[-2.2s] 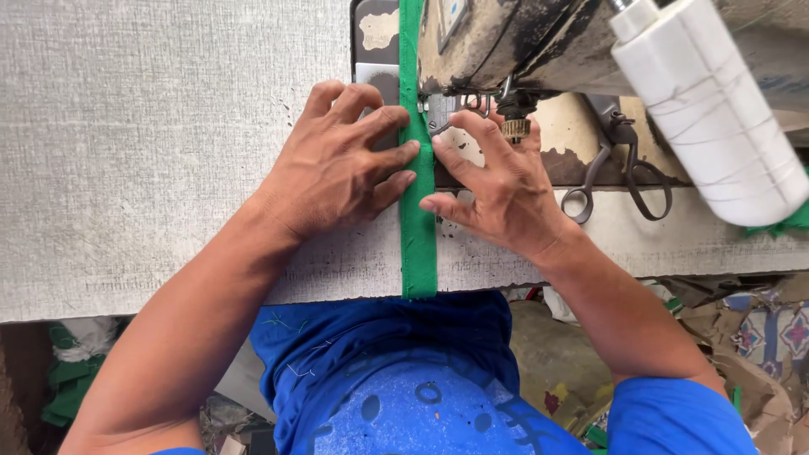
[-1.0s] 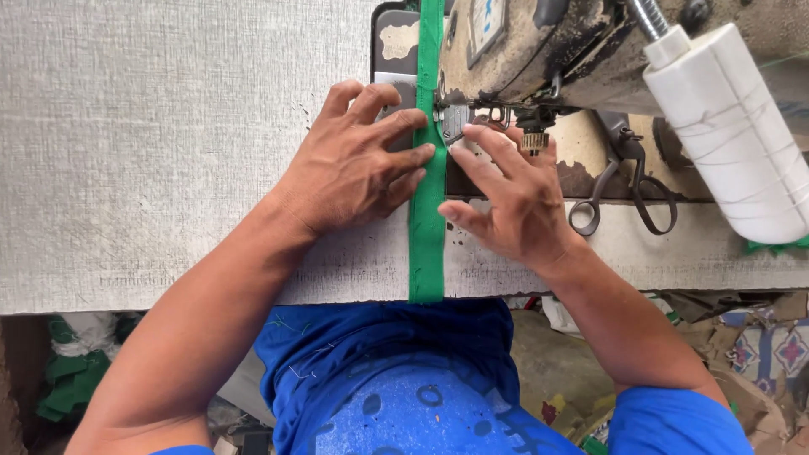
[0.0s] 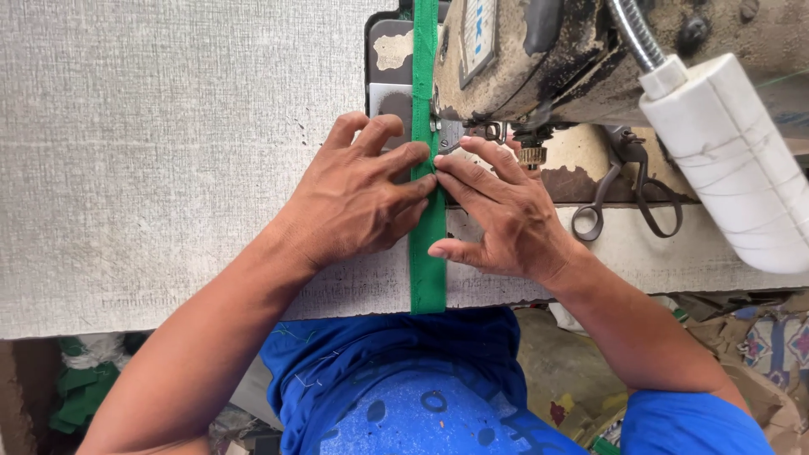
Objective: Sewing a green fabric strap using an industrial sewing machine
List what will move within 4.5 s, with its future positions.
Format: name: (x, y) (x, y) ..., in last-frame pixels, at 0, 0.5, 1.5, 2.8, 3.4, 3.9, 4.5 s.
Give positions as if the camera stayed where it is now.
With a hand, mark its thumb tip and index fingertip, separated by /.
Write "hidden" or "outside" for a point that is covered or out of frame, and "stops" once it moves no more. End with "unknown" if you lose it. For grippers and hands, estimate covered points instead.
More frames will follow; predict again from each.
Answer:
left hand: (429, 198)/(428, 183) (425, 197)/(433, 164) (431, 200)/(431, 172) (428, 196)/(435, 168) (430, 208)/(432, 182) (430, 207)/(433, 180) (429, 203)/(433, 173)
right hand: (433, 251)/(439, 173) (436, 218)/(453, 160) (441, 230)/(441, 167) (447, 204)/(440, 161) (450, 202)/(440, 174) (453, 197)/(438, 170) (447, 195)/(438, 161)

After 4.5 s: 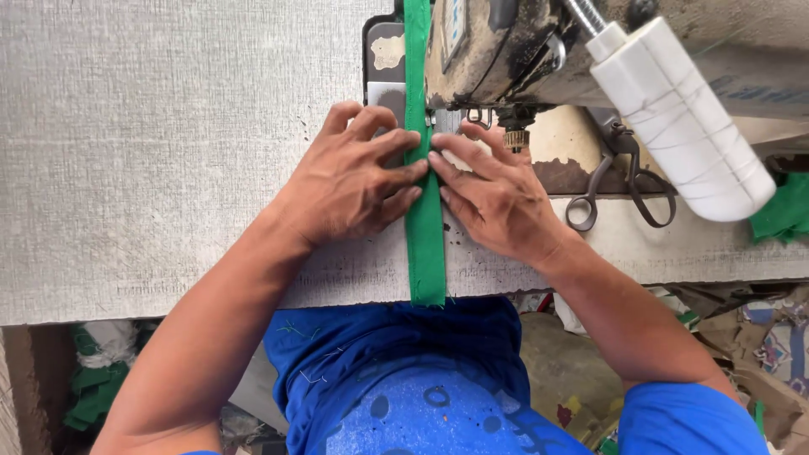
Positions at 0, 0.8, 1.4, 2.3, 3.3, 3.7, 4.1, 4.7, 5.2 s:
green fabric strap: (421, 158) (419, 129) (416, 141) (426, 193) (421, 200) (415, 173) (411, 159) (411, 163) (408, 156)
left hand: (423, 195)/(427, 166) (428, 172)/(415, 155) (419, 191)/(407, 175) (435, 186)/(436, 170) (418, 192)/(424, 176) (415, 183)/(418, 161) (414, 194)/(414, 178) (415, 187)/(418, 158) (422, 201)/(409, 174)
right hand: (441, 186)/(431, 154) (441, 167)/(437, 145) (440, 186)/(428, 162) (433, 189)/(428, 152) (442, 199)/(421, 165) (429, 192)/(421, 152) (429, 197)/(426, 158) stops

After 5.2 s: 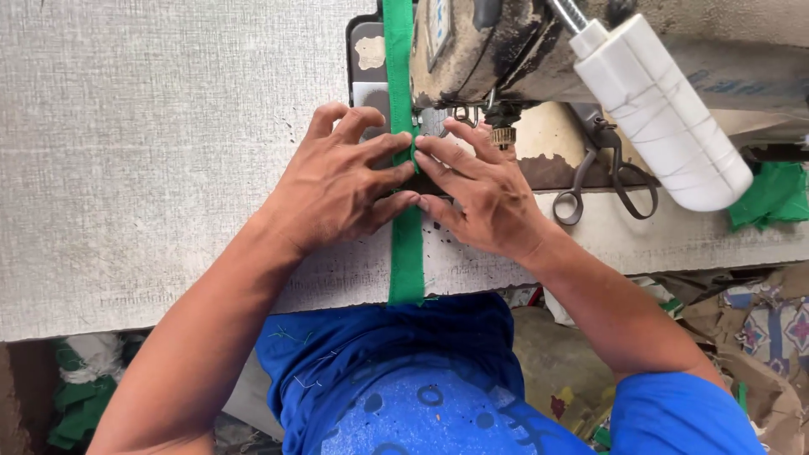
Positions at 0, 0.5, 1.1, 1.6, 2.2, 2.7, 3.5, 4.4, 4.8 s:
green fabric strap: (403, 154) (402, 155) (404, 161) (410, 163) (407, 157) (406, 149) (407, 144) (408, 172) (407, 169)
left hand: (419, 199)/(404, 173) (413, 177)/(410, 145) (417, 176)/(410, 145) (415, 177)/(405, 148) (412, 181)/(409, 142) (413, 168)/(398, 166) (410, 170)/(407, 160) (409, 165)/(390, 171) (410, 176)/(403, 163)
right hand: (420, 197)/(421, 154) (418, 185)/(421, 135) (421, 185)/(419, 138) (430, 180)/(426, 149) (438, 173)/(421, 163) (440, 180)/(428, 171) (426, 190)/(419, 158) (455, 167)/(420, 160) (446, 168)/(415, 155)

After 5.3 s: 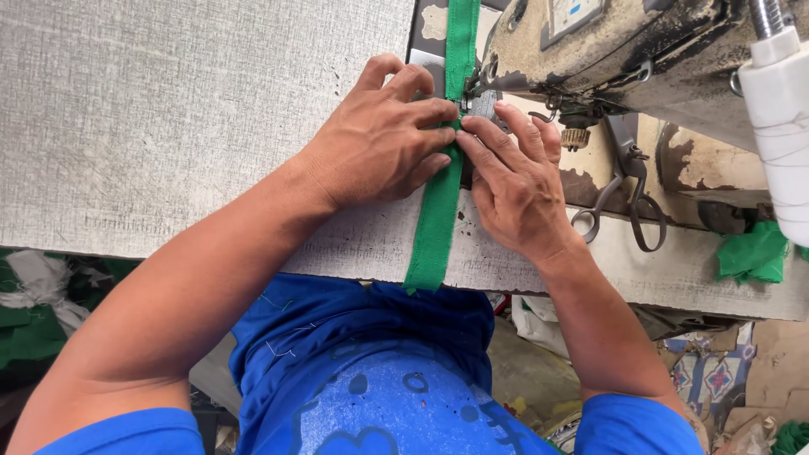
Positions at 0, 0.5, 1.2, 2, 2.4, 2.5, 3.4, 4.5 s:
left hand: (449, 163)/(439, 140) (456, 147)/(442, 130) (451, 153)/(442, 141) (456, 153)/(452, 123) (455, 147)/(456, 112) (458, 156)/(448, 133) (454, 157)/(455, 129) (449, 160)/(453, 138)
right hand: (482, 166)/(460, 135) (482, 160)/(466, 129) (488, 163)/(463, 131) (485, 162)/(465, 125) (491, 152)/(476, 124) (494, 154)/(478, 132) (480, 150)/(463, 125) (486, 149)/(473, 124)

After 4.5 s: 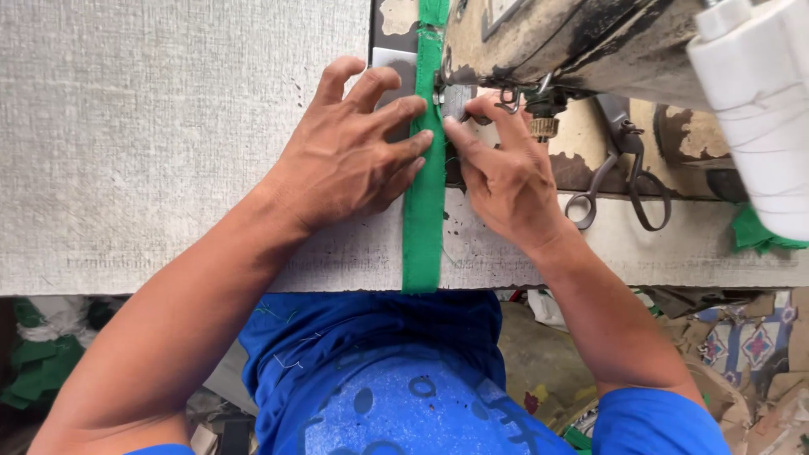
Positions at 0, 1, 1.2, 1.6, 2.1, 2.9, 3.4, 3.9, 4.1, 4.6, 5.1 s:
left hand: (425, 159)/(427, 136) (432, 162)/(423, 141) (430, 160)/(423, 145) (433, 140)/(431, 122) (430, 165)/(424, 138) (430, 160)/(419, 148) (434, 166)/(421, 144) (429, 149)/(425, 129) (431, 139)/(422, 131) (431, 162)/(423, 149) (434, 172)/(420, 148)
right hand: (465, 142)/(447, 118) (457, 146)/(434, 126) (454, 149)/(435, 127) (454, 138)/(443, 113) (453, 148)/(435, 129) (448, 153)/(439, 130) (448, 149)/(440, 123) (445, 142)/(438, 113) (449, 143)/(445, 119) (446, 156)/(436, 133) (448, 152)/(439, 126)

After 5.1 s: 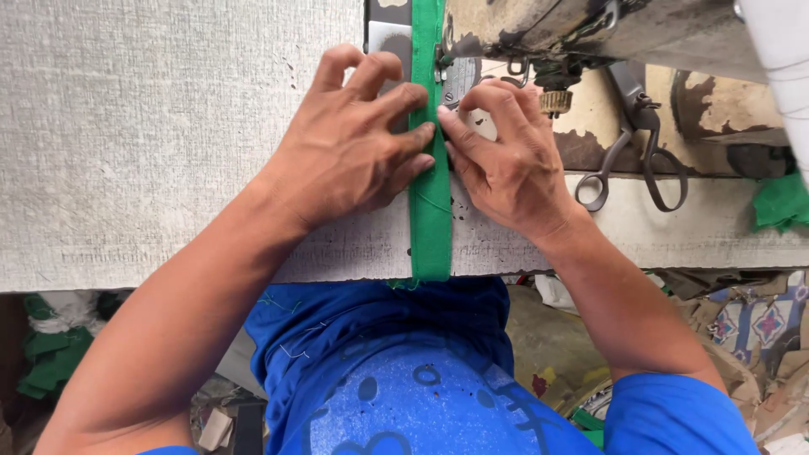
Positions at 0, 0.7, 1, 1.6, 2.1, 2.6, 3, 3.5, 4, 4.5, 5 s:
green fabric strap: (430, 144) (429, 145) (427, 140) (430, 146) (428, 140) (427, 139) (427, 132) (424, 131) (421, 136) (414, 133) (408, 130)
left hand: (436, 157)/(420, 132) (433, 120)/(423, 114) (433, 149)/(418, 138) (432, 138)/(422, 118) (431, 132)/(425, 121) (434, 150)/(423, 137) (429, 128)/(425, 116) (431, 136)/(423, 131) (434, 159)/(418, 138) (435, 145)/(428, 113) (441, 127)/(422, 88)
right hand: (450, 135)/(440, 107) (453, 124)/(446, 99) (445, 143)/(433, 117) (454, 128)/(446, 95) (451, 127)/(434, 93) (445, 132)/(433, 109) (448, 126)/(438, 89) (448, 136)/(437, 106) (444, 138)/(436, 113) (447, 124)/(441, 89) (443, 128)/(443, 91)

